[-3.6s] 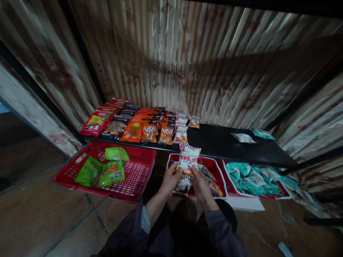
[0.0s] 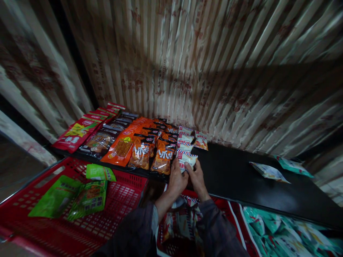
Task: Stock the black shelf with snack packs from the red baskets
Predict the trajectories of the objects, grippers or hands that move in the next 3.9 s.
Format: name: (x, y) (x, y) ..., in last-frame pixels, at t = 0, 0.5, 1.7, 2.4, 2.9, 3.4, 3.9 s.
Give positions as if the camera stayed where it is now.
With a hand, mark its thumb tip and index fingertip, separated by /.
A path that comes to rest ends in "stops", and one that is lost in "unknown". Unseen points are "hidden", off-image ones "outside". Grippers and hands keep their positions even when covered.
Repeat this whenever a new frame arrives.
left hand: (184, 171)/(179, 157) (184, 169)/(179, 156) (182, 167)/(179, 154) (182, 166)/(179, 153) (181, 170)/(182, 158) (179, 177)/(184, 163) (178, 181)/(182, 167)

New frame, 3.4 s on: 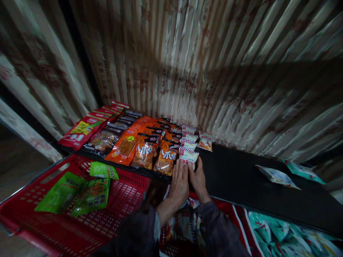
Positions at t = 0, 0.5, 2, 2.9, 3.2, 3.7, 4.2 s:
white snack pack with striped edges: (189, 159) (187, 162) (184, 168) stops
left hand: (183, 178)/(188, 163) (181, 182)/(185, 167) (167, 171)/(167, 156) (171, 154)/(164, 143) (171, 154)/(164, 143) (170, 154)/(164, 144) (168, 156)/(166, 145)
right hand: (190, 162)/(198, 156) (190, 167)/(199, 160) (179, 137)/(180, 138) (175, 129)/(178, 137) (177, 129)/(181, 136) (176, 129)/(178, 136) (173, 129)/(174, 137)

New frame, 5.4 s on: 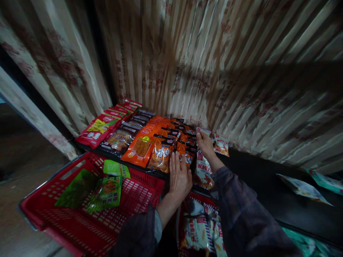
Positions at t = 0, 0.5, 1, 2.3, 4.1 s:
left hand: (187, 170)/(184, 155) (176, 194)/(179, 180) (175, 191)/(180, 181) (162, 144)/(158, 141) (169, 119)/(170, 125)
right hand: (198, 132)/(196, 134) (186, 186)/(184, 176) (180, 184)/(177, 174) (167, 148)/(171, 143) (181, 122)/(179, 131)

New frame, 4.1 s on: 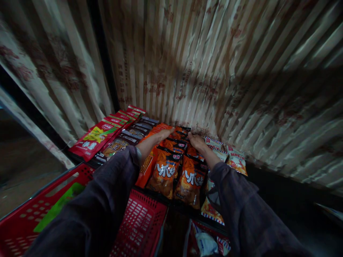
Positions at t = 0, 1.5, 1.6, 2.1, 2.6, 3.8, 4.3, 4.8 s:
left hand: (174, 126)/(175, 134) (158, 145)/(156, 141) (160, 146)/(157, 142) (165, 149)/(163, 144) (165, 148)/(162, 145) (165, 156)/(161, 145) (150, 181)/(155, 168) (156, 204)/(157, 178)
right hand: (188, 130)/(185, 140) (169, 157)/(176, 149) (166, 160)/(177, 149) (164, 165)/(179, 152) (165, 166)/(177, 153) (162, 195)/(162, 174) (167, 196)/(164, 174) (167, 197)/(165, 175)

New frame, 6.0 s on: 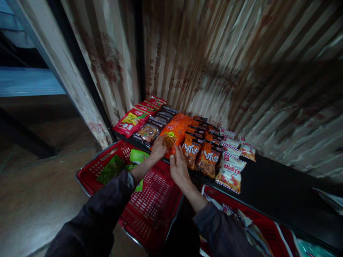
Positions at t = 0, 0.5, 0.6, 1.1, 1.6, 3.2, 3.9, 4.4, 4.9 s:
white snack pack with striped edges: hidden hidden hidden hidden hidden hidden (253, 233) (270, 235) (296, 230)
left hand: (163, 143)/(165, 137) (163, 146)/(168, 141) (164, 146)/(168, 142) (163, 148)/(168, 141) (163, 148)/(167, 141) (218, 224)/(221, 217) unknown
right hand: (172, 156)/(174, 146) (161, 159)/(160, 149) (161, 159)/(160, 151) (162, 159)/(159, 151) (164, 159)/(163, 149) (245, 230)/(236, 222) (263, 240)/(253, 224) (293, 252)/(279, 236) (311, 234)/(317, 240)

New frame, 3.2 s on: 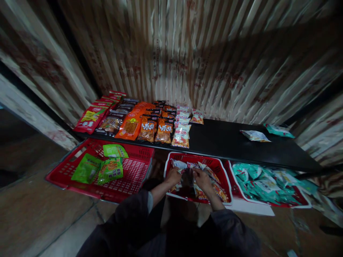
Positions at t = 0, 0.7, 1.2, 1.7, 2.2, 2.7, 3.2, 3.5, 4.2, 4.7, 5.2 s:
white snack pack with striped edges: hidden (206, 174) (210, 168) (211, 155) (212, 147) (210, 142) (201, 148) (201, 153) (208, 155) stops
right hand: (195, 171)/(191, 169) (212, 175)/(207, 169) (222, 172)/(215, 167) (217, 153)/(219, 155) (222, 152)/(224, 148) (225, 159)/(232, 149) (210, 154)/(206, 152) (209, 152)/(205, 150) (218, 146)/(216, 149) stops

